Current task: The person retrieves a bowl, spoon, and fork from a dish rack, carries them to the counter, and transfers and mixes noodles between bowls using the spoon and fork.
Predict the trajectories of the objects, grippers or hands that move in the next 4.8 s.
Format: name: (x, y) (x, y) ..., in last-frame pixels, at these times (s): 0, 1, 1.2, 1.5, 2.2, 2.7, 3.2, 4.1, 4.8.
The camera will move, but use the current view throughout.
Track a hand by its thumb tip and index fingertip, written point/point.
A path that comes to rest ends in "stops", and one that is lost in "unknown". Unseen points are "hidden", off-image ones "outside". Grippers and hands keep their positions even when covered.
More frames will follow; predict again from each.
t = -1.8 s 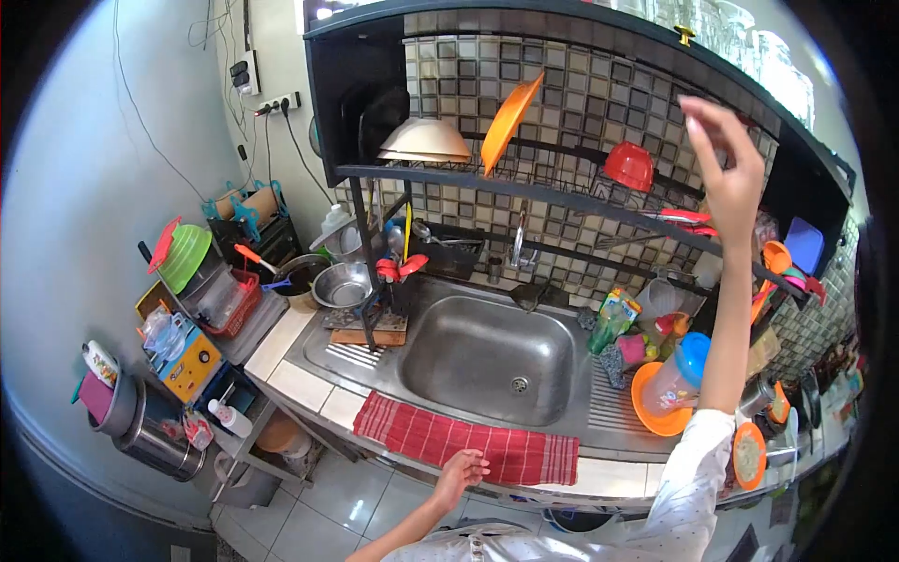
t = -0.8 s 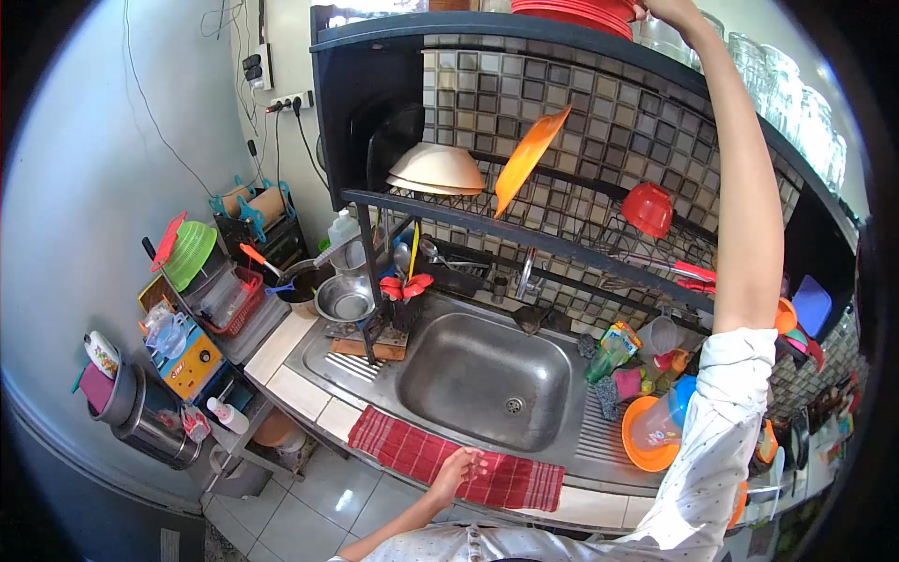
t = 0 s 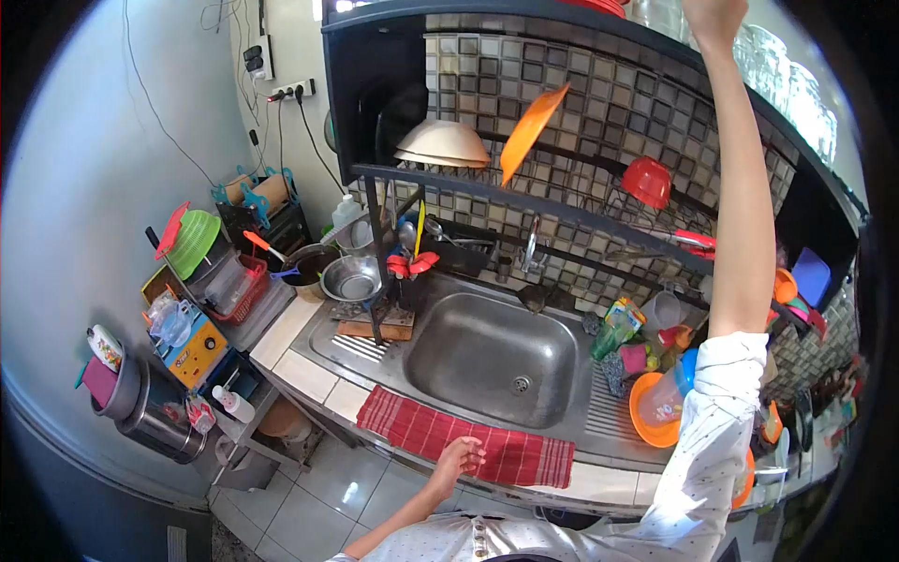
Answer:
red plastic bowl: hidden (505, 445) (495, 454) (481, 450) (431, 386) (427, 375) (426, 372) (421, 372) (425, 383)
metal spoon: hidden hidden hidden hidden hidden (448, 237) (450, 235) (456, 225) (457, 267)
metal fork: hidden hidden hidden hidden hidden hidden hidden (466, 226) (466, 269)
left hand: (468, 445)/(479, 443) (453, 446)/(475, 433) (454, 457)/(468, 444) (442, 440)/(454, 436) (400, 364)/(410, 364) (399, 352)/(409, 352) (399, 350)/(408, 350) (395, 351)/(403, 349) (397, 363)/(407, 362)

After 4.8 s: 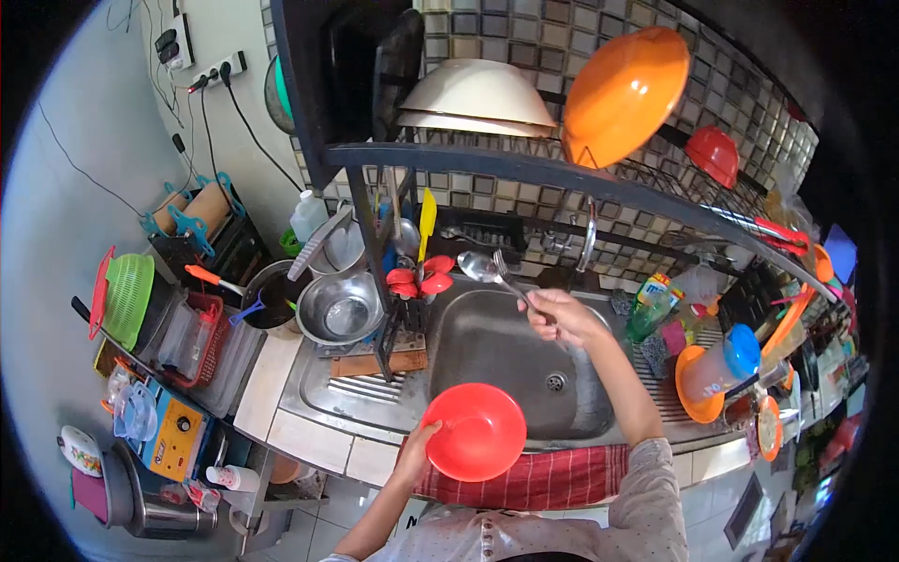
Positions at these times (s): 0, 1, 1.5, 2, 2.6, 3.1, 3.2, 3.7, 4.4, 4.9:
red plastic bowl: (473, 431) outside outside (761, 537) (785, 519) (798, 493) (801, 483) (827, 438) (827, 408) (828, 395)
metal spoon: (501, 282) (691, 551) outside hidden hidden hidden hidden hidden hidden (839, 400)
metal fork: (514, 284) outside outside hidden hidden hidden hidden hidden hidden (838, 406)
left hand: (439, 423)/(446, 413) (645, 553)/(644, 550) (699, 561)/(693, 561) (773, 519)/(768, 520) (793, 503)/(786, 509) (805, 481)/(800, 485) (807, 474)/(803, 477) (830, 435)/(827, 436) (830, 410)/(827, 411) (833, 402)/(827, 402)
right hand: (532, 291)/(523, 309) outside outside unknown

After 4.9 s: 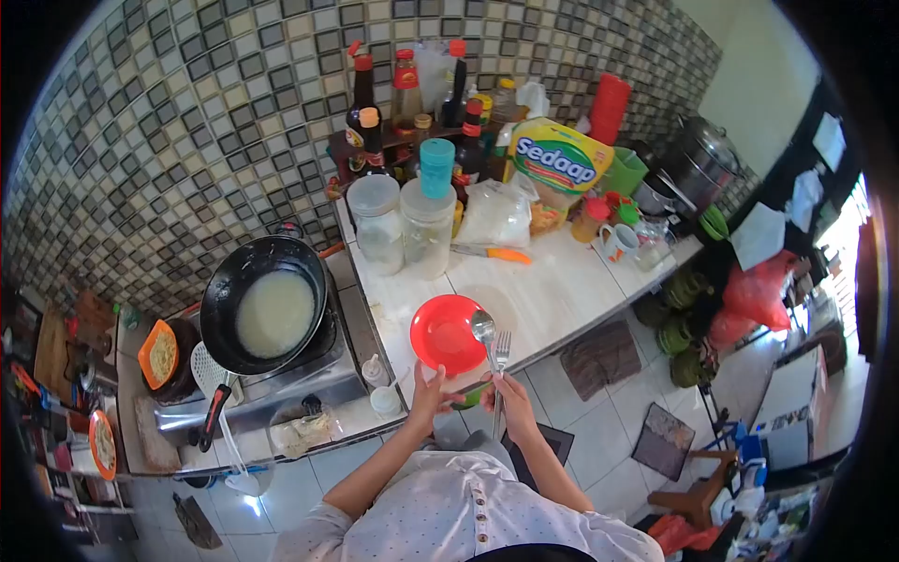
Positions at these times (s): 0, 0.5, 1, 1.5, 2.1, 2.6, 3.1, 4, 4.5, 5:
red plastic bowl: (451, 334) (454, 329) (454, 329) (454, 329) (454, 329) (454, 329) (454, 329) (413, 409) (282, 527) (238, 530)
metal spoon: (490, 353) (472, 333) (428, 340) (454, 350) (430, 349) (426, 349) (427, 350) (395, 434) (279, 544) (244, 545)
metal fork: (500, 372) (486, 355) (504, 335) (489, 328) (482, 332) (484, 336) (481, 325) (435, 391) (304, 511) (253, 516)
left hand: (440, 368)/(432, 362) (468, 346)/(467, 337) (439, 347)/(442, 343) (453, 364)/(459, 362) (436, 351)/(434, 344) (406, 348)/(422, 355) (412, 347)/(409, 341) (387, 438)/(379, 429) (270, 544)/(264, 536) (234, 545)/(234, 541)
right hand: (498, 375)/(485, 381) (485, 355)/(472, 362) (503, 343)/(490, 345) (501, 343)/(492, 318) (493, 344)/(486, 332) (501, 329)/(493, 337) (499, 314)/(496, 309) (457, 374)/(444, 372) (314, 500)/(309, 493) (255, 505)/(254, 501)

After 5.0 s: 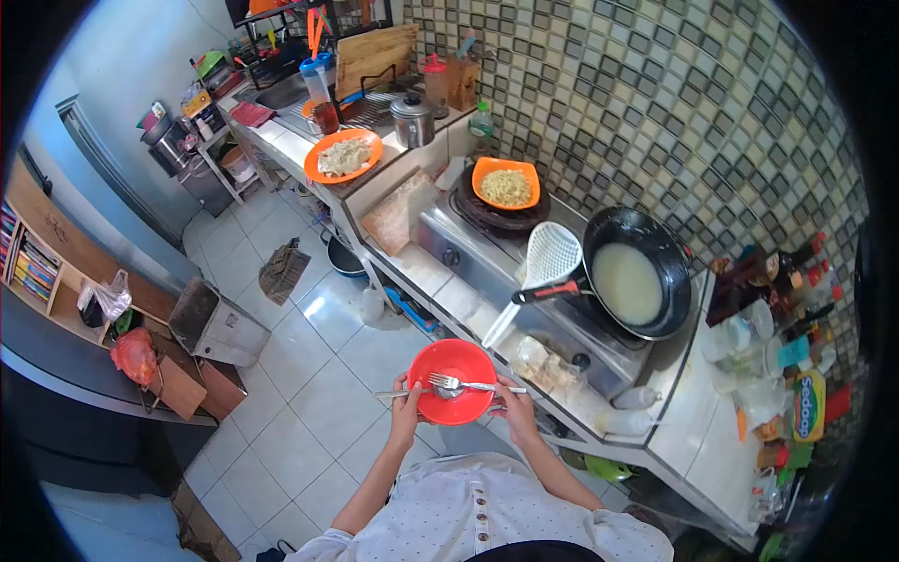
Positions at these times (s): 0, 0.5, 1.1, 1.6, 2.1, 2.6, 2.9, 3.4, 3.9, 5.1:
red plastic bowl: (452, 382) (436, 278) (415, 229) (431, 234) (435, 244) (435, 237) (435, 242) (431, 239) (440, 239) (455, 253)
metal spoon: (423, 391) (409, 285) (390, 227) (414, 230) (419, 237) (419, 232) (419, 236) (415, 235) (423, 235) (440, 245)
metal fork: (473, 385) (450, 285) (427, 242) (439, 244) (443, 255) (445, 248) (444, 253) (441, 250) (448, 251) (462, 264)
worn rectangular wooden board: (399, 214) (399, 214) (399, 214) (399, 214) (399, 214) (405, 208) (405, 211) (384, 205) (354, 210) (401, 258)
left hand: (417, 383)/(412, 374) (403, 273)/(401, 272) (393, 224)/(395, 218) (362, 213)/(366, 217) (373, 235)/(372, 241) (374, 229)/(371, 227) (376, 230)/(374, 229) (356, 221)/(356, 220) (318, 223)/(322, 221) (383, 233)/(387, 237)
right hand: (499, 385)/(492, 377) (465, 283)/(466, 276) (439, 241)/(440, 241) (448, 245)/(452, 244) (451, 258)/(455, 258) (452, 251)/(456, 251) (451, 256)/(455, 256) (449, 252)/(455, 253) (458, 253)/(461, 253) (471, 269)/(474, 266)

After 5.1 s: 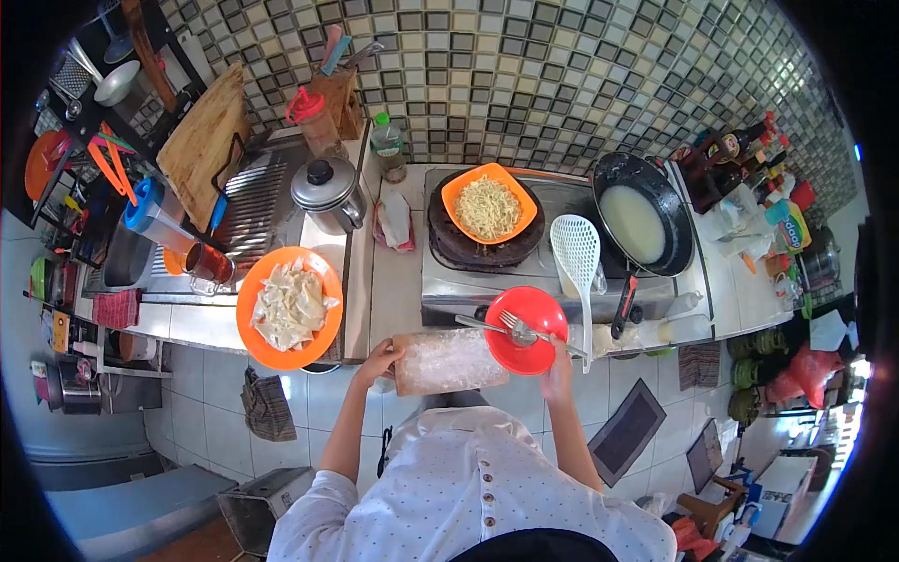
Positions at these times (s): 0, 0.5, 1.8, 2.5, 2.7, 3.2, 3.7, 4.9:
red plastic bowl: (527, 330) (501, 337) (451, 336) (443, 336) stops
metal spoon: (496, 329) (473, 342) (429, 352) (422, 350) (421, 348) (416, 349) (419, 345) (445, 224)
metal fork: (538, 334) (517, 340) (469, 341) (461, 344) (459, 343) (466, 352) (475, 341) (508, 202)
worn rectangular wooden board: (449, 361) (435, 355) (418, 344) (405, 330) stops
left hand: (408, 352)/(404, 346) (388, 330)/(388, 334) (390, 337)/(389, 336) (380, 337)/(381, 331) (383, 336)/(396, 343) (398, 339)/(406, 358) (400, 332)/(410, 333) (438, 227)/(449, 225)
right hand: (556, 336)/(547, 327) (533, 341)/(526, 332) (479, 336)/(478, 328) (472, 341)/(466, 339) (470, 342)/(464, 337) (471, 349)/(470, 345) (496, 335)/(491, 332) (529, 216)/(523, 207)

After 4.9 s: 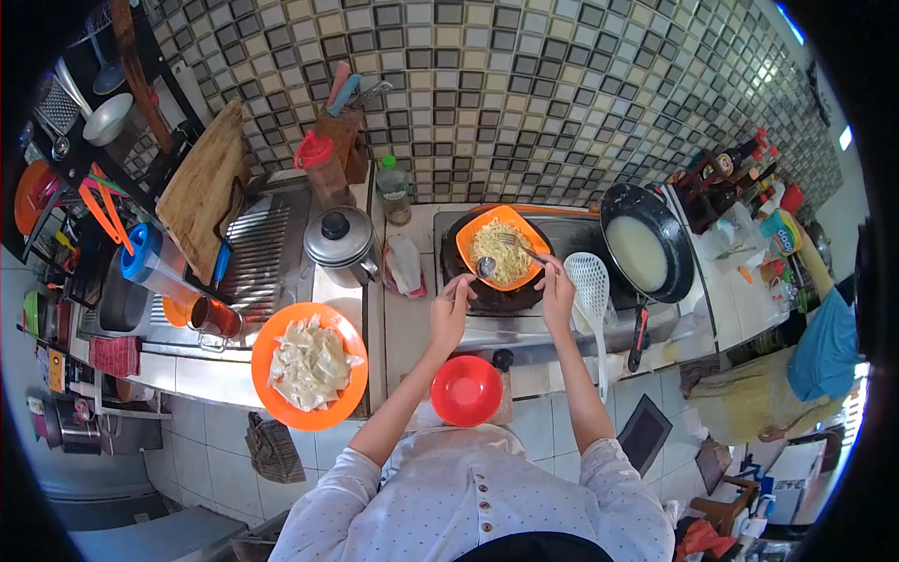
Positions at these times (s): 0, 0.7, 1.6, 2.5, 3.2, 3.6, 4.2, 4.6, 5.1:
metal spoon: (471, 278) (468, 280) (471, 273) (475, 260) (478, 246) (472, 258) stops
metal fork: (530, 251) (528, 248) (541, 250) (532, 251) (549, 237) (530, 252) (528, 253) stops
left hand: (464, 282)/(474, 278) (459, 285)/(469, 282) (467, 275)/(474, 274) (467, 261)/(480, 263) (471, 248)/(480, 249) (467, 260)/(473, 260) stops
right hand: (551, 265)/(543, 255) (546, 259)/(539, 252) (562, 255)/(555, 252) (568, 249)/(553, 252) (578, 241)/(563, 238) (547, 251)/(538, 253) (531, 251)/(526, 251) (529, 257)/(520, 253) (530, 248)/(526, 257)

